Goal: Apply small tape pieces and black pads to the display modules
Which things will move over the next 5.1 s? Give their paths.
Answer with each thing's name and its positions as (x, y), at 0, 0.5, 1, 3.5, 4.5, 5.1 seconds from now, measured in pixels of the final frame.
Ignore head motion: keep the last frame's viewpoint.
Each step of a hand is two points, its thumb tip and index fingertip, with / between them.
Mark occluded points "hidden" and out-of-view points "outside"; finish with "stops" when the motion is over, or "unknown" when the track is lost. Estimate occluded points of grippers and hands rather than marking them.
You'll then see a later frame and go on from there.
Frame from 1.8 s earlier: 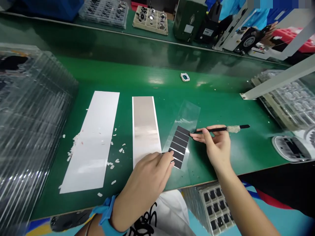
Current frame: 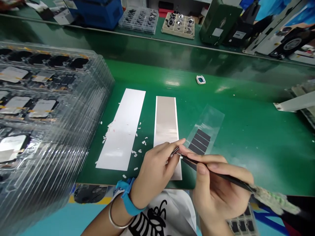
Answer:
black tweezers with taped handle: (239, 183) (233, 175) (233, 176) hidden (156, 146) (156, 131)
small display module with flex cable: hidden hidden hidden outside (121, 149) (122, 149)
left hand: (175, 151)/(187, 139) (178, 154)/(186, 134) (177, 154)/(186, 133) outside (127, 147)/(131, 148) (128, 146)/(127, 147)

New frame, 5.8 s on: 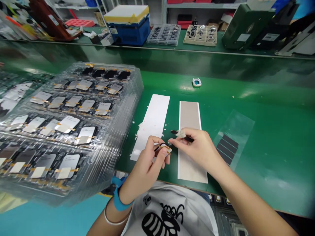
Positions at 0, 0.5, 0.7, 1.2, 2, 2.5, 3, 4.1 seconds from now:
black tweezers with taped handle: (186, 138) (244, 154) (244, 156) (242, 154) (248, 175) (248, 175) (286, 183) (292, 155)
small display module with flex cable: (162, 149) hidden hidden hidden (190, 158) (191, 159) (189, 158) (217, 167)
left hand: (165, 147)/(165, 149) (192, 175)/(203, 177) (191, 175)/(200, 180) (196, 174)/(199, 178) (189, 151)/(191, 154) (190, 151)/(192, 154) (198, 154)/(189, 154) (220, 170)/(221, 168)
right hand: (172, 137)/(178, 144) (223, 148)/(223, 152) (220, 149)/(220, 153) (221, 149)/(220, 153) (221, 162)/(230, 166) (223, 163)/(232, 167) (255, 164)/(263, 169) (259, 146)/(269, 149)

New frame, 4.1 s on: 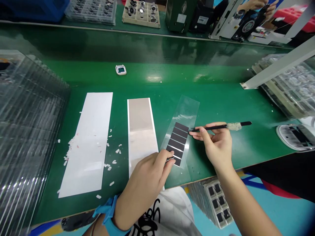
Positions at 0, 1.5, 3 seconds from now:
black tweezers with taped handle: (220, 127) (212, 179) (210, 175)
small display module with flex cable: (169, 159) (158, 152) (158, 152)
left hand: (172, 162)/(174, 159) (160, 157)/(165, 133) (158, 157)/(164, 132)
right hand: (199, 127)/(208, 126) (174, 164)/(190, 167) (176, 161)/(190, 166)

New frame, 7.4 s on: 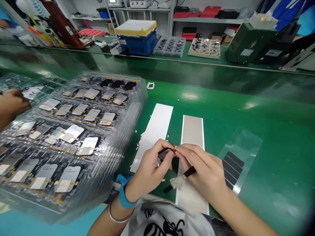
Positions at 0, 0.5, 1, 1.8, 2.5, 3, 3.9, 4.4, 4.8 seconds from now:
black tweezers with taped handle: (182, 178) (180, 170) (195, 143) (192, 151) (189, 150) (222, 143) (261, 193) (254, 194) (250, 194)
small display module with flex cable: (166, 153) (166, 154) (164, 153) (164, 153) (165, 152) (170, 162) (187, 175) stops
left hand: (173, 152)/(174, 153) (172, 152)/(173, 155) (169, 150)/(167, 149) (170, 152)/(168, 150) (170, 151)/(168, 150) (175, 164)/(175, 163) (191, 171)/(192, 169) (194, 175)/(191, 170) (191, 172)/(192, 168)
right hand: (181, 154)/(176, 150) (181, 148)/(177, 151) (172, 150)/(171, 155) (174, 150)/(172, 152) (175, 158)/(173, 148) (208, 148)/(197, 153) (242, 179)/(248, 184) (232, 179)/(239, 184) (226, 181)/(233, 185)

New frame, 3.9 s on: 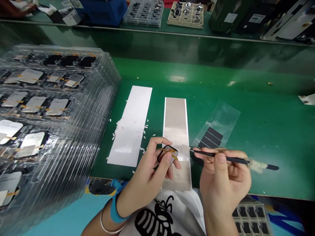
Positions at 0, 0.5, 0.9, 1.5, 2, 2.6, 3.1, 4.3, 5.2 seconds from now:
black tweezers with taped handle: (234, 160) (227, 162) (223, 163) (220, 162) (251, 168) (266, 133) (262, 139) (296, 183) (253, 176)
clear film sheet with black pads: (216, 132) (216, 132) (216, 132) (216, 132) (216, 132) (216, 143) (208, 142) (205, 139) (205, 139)
small display module with flex cable: (168, 155) (167, 156) (169, 155) (170, 155) (167, 156) (200, 158) hidden (192, 152) (180, 145)
left hand: (169, 152)/(170, 149) (173, 155)/(171, 151) (169, 152)/(170, 148) (167, 150)/(171, 150) (174, 152)/(169, 152) (199, 169)/(209, 168) (198, 165)/(209, 160) (196, 153)/(204, 149) (183, 148)/(192, 124)
right hand: (217, 150)/(222, 154) (208, 153)/(214, 156) (203, 155)/(209, 157) (199, 154)/(205, 157) (233, 153)/(241, 155) (238, 132)/(245, 132) (232, 136)/(239, 137) (240, 164)/(273, 168) (205, 157)/(226, 161)

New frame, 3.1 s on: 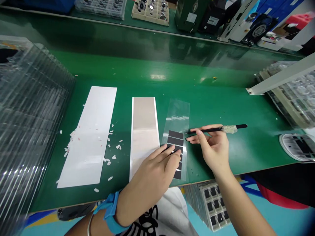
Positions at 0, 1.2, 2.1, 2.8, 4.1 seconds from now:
black tweezers with taped handle: (218, 129) (229, 173) (195, 175) (198, 170) (194, 168)
clear film sheet with black pads: (176, 140) (170, 137) stops
small display module with flex cable: hidden (156, 154) (141, 150) (141, 148) (142, 147)
left hand: (169, 164)/(179, 156) (160, 154)/(167, 149) (144, 152)/(151, 125) stops
right hand: (195, 130)/(202, 129) (192, 161)/(213, 162) (161, 160)/(173, 164) (162, 156)/(173, 159) (163, 155)/(174, 157)

